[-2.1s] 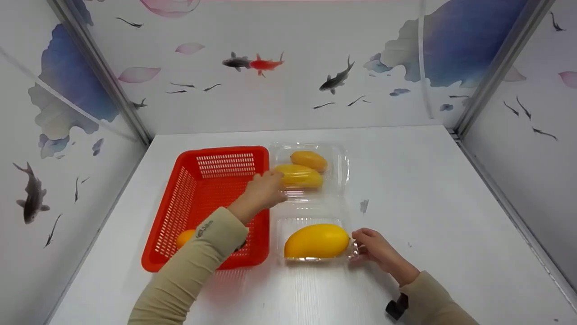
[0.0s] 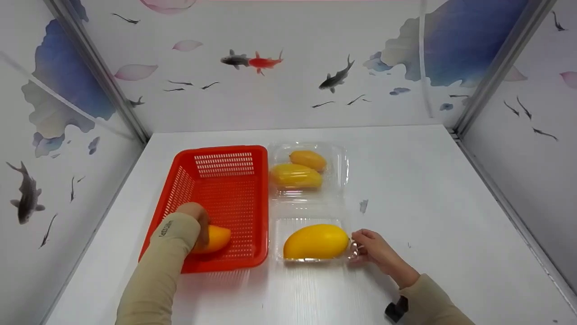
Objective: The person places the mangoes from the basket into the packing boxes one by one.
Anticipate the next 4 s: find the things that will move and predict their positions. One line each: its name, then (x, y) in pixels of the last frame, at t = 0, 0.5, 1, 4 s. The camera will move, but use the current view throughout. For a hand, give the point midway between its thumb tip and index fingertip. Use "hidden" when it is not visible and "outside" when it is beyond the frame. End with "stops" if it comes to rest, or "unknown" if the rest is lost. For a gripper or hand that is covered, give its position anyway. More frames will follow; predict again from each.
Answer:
small orange-yellow mango: hidden (212, 225) (228, 206) (303, 229)

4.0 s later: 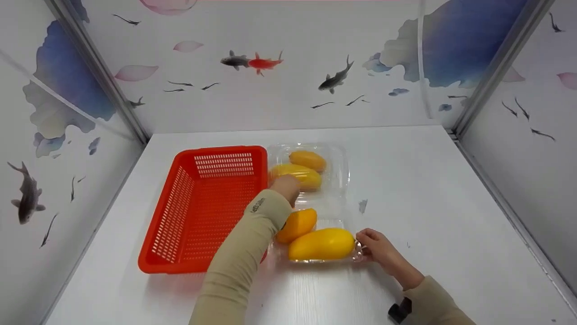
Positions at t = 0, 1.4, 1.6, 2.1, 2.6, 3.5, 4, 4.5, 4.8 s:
clear plastic clamshell box: (317, 237) (325, 234) (325, 235) (324, 234) (325, 233) (324, 232) (320, 226) (317, 216) (315, 213)
left hand: (297, 196) (292, 154) (295, 166) (295, 213) (295, 249) (292, 275) (289, 251) (288, 237) (287, 237)
right hand: (358, 237) (368, 239) (368, 241) (373, 240) (374, 239) (367, 248) (365, 238) (358, 230) (356, 227)

